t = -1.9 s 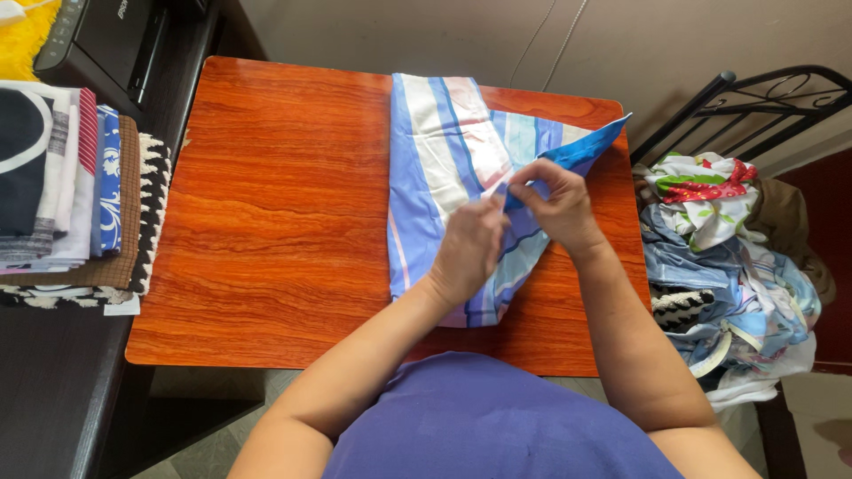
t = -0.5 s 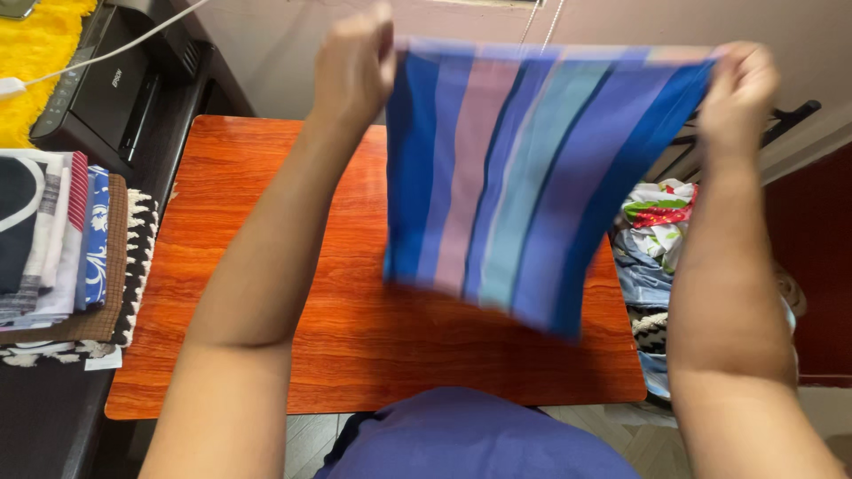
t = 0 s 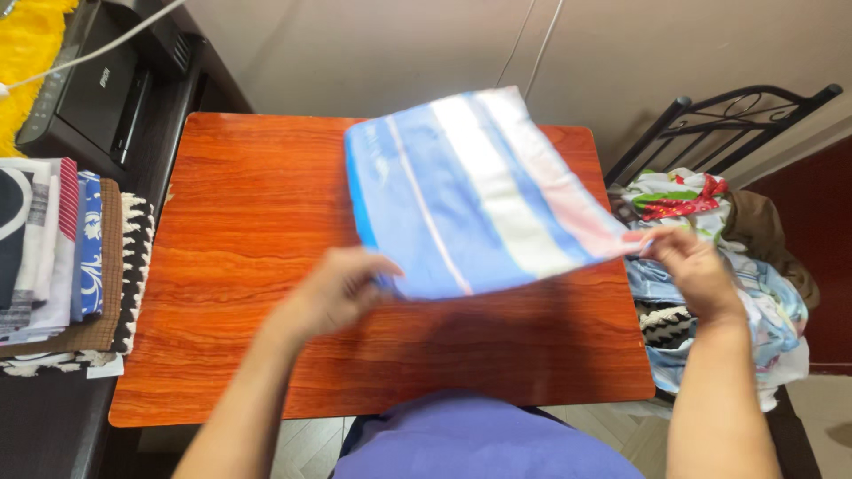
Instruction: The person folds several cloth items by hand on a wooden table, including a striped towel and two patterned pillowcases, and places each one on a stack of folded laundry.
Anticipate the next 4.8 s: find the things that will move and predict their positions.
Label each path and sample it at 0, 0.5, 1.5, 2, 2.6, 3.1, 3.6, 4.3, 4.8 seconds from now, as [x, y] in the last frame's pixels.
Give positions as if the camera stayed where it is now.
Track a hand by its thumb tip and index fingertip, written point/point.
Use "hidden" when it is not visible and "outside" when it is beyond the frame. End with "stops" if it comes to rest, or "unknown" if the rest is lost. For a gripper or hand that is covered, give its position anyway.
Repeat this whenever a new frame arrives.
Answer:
blue and pink striped pillowcase: [473, 200] [495, 267] [428, 259] [427, 258] [438, 253] [433, 253] stops
left hand: [392, 292]/[401, 274] [535, 398]/[560, 367] [305, 336]/[281, 316] [301, 333]/[314, 321] [299, 233]/[318, 237] [309, 249]/[312, 245] [327, 240]/[299, 210] [418, 249]/[419, 217] [386, 235]/[368, 202]
right hand: [657, 241]/[648, 239] [649, 234]/[646, 227] [540, 280]/[566, 243] [563, 304]/[551, 293] [583, 233]/[565, 236] [549, 230]/[553, 237] [545, 238]/[556, 247] [409, 240]/[420, 211] [487, 224]/[520, 203]

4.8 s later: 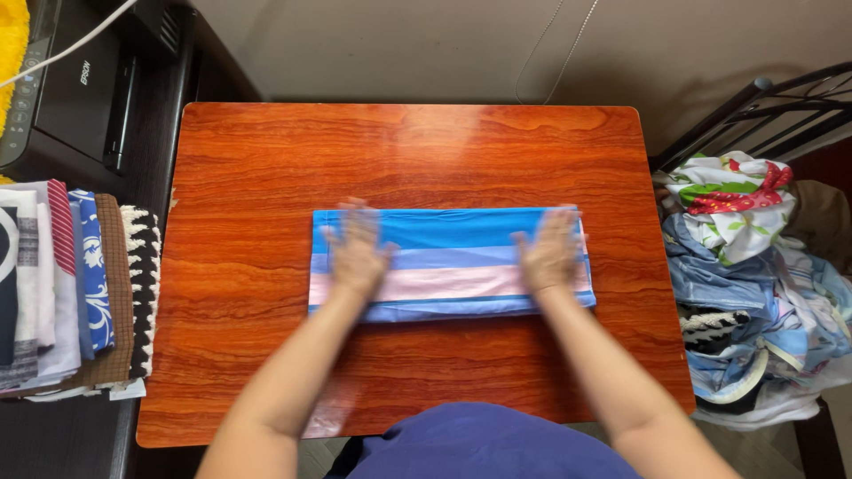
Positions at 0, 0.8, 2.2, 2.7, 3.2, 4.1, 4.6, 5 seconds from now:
blue and pink striped pillowcase: [453, 263] [456, 276] [587, 162] [477, 287] [476, 301] [509, 327] [501, 297] [498, 310]
left hand: [397, 249]/[376, 211] [463, 251]/[459, 222] [499, 186]/[521, 167] [457, 370]/[455, 350] [465, 392]/[459, 363] [496, 303]/[529, 330] [455, 292]/[434, 280] [462, 310]/[447, 282]
right hand: [514, 236]/[553, 211] [571, 305]/[592, 300] [677, 174]/[680, 165] [546, 333]/[544, 321] [545, 356]/[543, 334] [566, 327]/[561, 321] [554, 258]/[549, 281] [540, 289]/[559, 285]

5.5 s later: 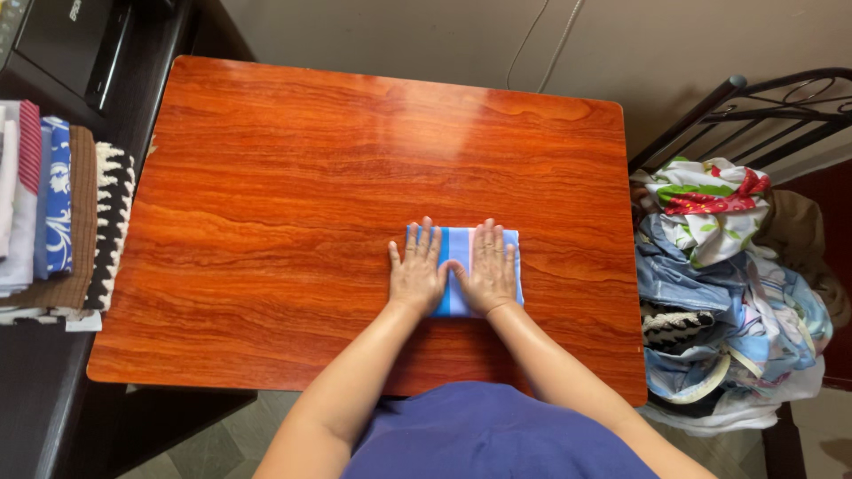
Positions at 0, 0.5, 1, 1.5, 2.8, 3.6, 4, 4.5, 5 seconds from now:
blue and pink striped pillowcase: [461, 270] [457, 285] [149, 203] outside outside outside stops
slate blue pillowcase with white lines: [686, 279] [686, 279] [686, 279] [686, 279] [686, 279] [686, 279] [686, 279] [671, 262] [741, 236]
left hand: [448, 264]/[435, 229] [426, 283]/[404, 277] [126, 245]/[64, 204] outside [29, 228]/outside [251, 206]/[207, 139] [421, 263]/[417, 213] [516, 290]/[523, 263] [528, 271]/[534, 219]
right hand: [451, 262]/[484, 227] [490, 282]/[513, 273] [233, 158]/[218, 118] outside [110, 194]/[127, 140] [310, 223]/[311, 201] [472, 258]/[471, 242] [645, 266]/[648, 270] [741, 222]/[738, 216]

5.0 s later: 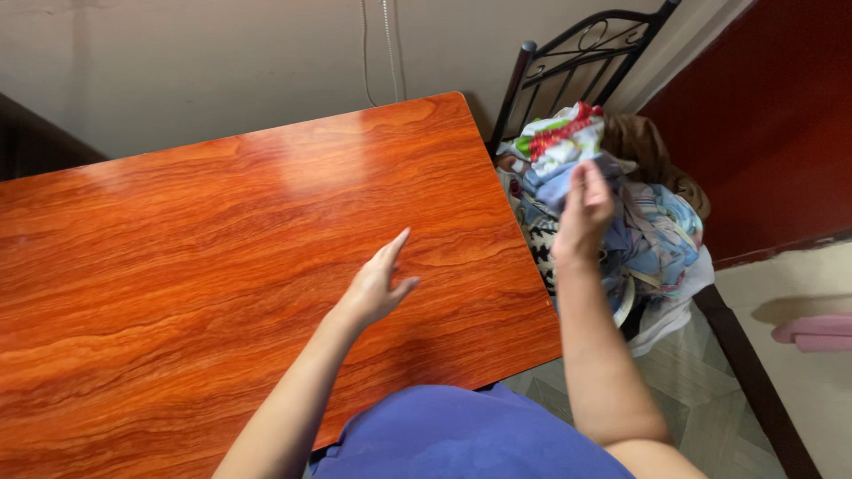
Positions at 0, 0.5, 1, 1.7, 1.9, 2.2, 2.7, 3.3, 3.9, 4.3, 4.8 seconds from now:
slate blue pillowcase with white lines: [570, 189] [529, 217] [507, 216] [257, 341] [272, 352] [268, 337] [296, 346] [271, 359] [309, 335] [283, 272] [366, 325]
left hand: [419, 283]/[408, 232] [462, 290]/[458, 243] [464, 283]/[441, 229] [124, 235]/[158, 237] [113, 253]/[97, 259] [339, 390]/[319, 335] [323, 319]/[324, 308] [340, 298]/[339, 276] [504, 371]/[514, 364] [381, 318]/[373, 237] [453, 324]/[474, 299]
right hand: [579, 172]/[580, 166] [471, 225]/[495, 186] [506, 214]/[501, 204] [436, 243]/[417, 249] [438, 226]/[430, 242] [409, 310]/[419, 311] [387, 300]/[377, 259] [358, 375]/[364, 357] [337, 259]/[318, 271] [330, 181]/[308, 195] [320, 254]/[312, 266]

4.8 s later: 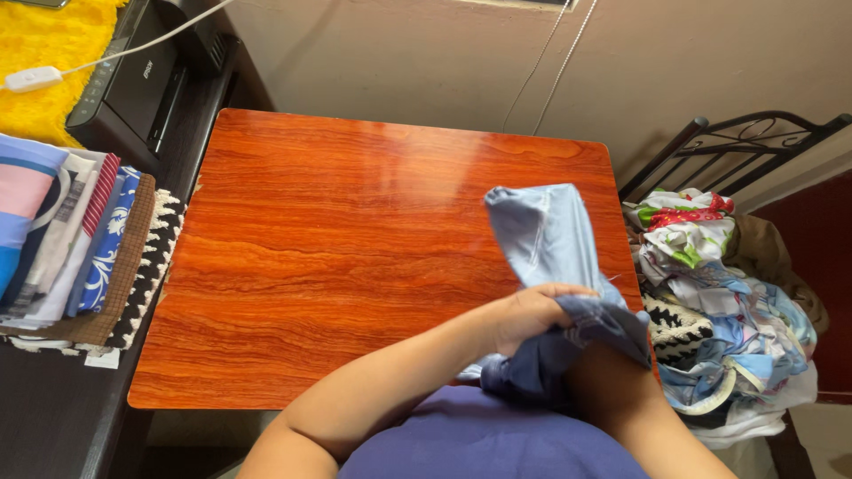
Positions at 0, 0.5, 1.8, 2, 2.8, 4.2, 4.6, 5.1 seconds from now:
slate blue pillowcase with white lines: [552, 279] [473, 265] [496, 277] [492, 276] [609, 255] [494, 277] [465, 283] [493, 287]
left hand: [580, 318]/[607, 303] [412, 247]/[415, 250] [436, 236]/[465, 209] [435, 217]/[493, 207] [330, 210]/[327, 205] [414, 232]/[420, 219] [398, 217]/[406, 207] [433, 266]/[435, 218]
right hand: [479, 225]/[465, 234] [630, 212]/[608, 220] [559, 194]/[555, 208] [530, 226]/[524, 224] [814, 227]/[789, 214] [513, 224]/[496, 225] [520, 261]/[512, 257] [590, 230]/[510, 227]

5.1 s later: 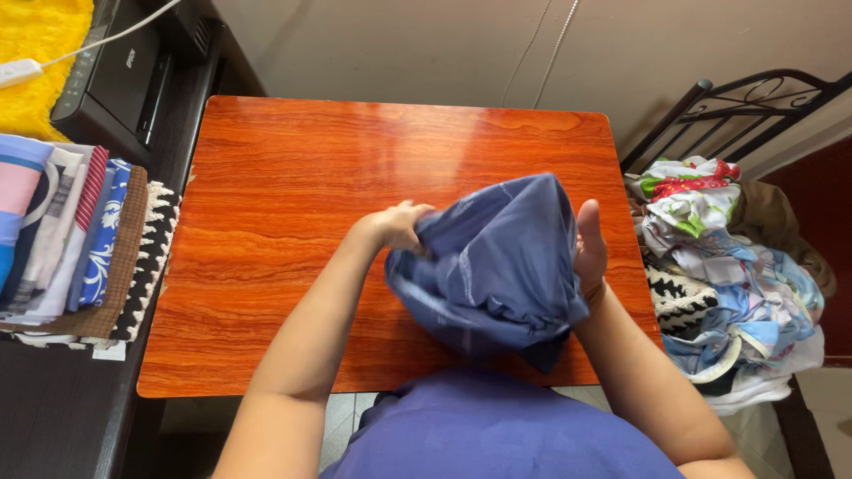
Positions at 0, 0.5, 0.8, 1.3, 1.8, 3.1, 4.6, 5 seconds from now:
slate blue pillowcase with white lines: [493, 266] [490, 267] [488, 282] [482, 273] [477, 283] [521, 261] [481, 277] [479, 276]
left hand: [433, 248]/[434, 199] [466, 183]/[496, 188] [448, 218]/[497, 217] [449, 228]/[483, 205] [434, 231]/[459, 220] [397, 257]/[432, 245] [430, 230]/[455, 241] [416, 210]/[432, 214]
right hand: [589, 203]/[508, 203] [538, 255]/[518, 246] [526, 227]/[499, 232] [536, 226]/[514, 217] [529, 227]/[524, 225] [719, 162]/[725, 162] [503, 265]/[506, 270] [500, 275]/[500, 275]

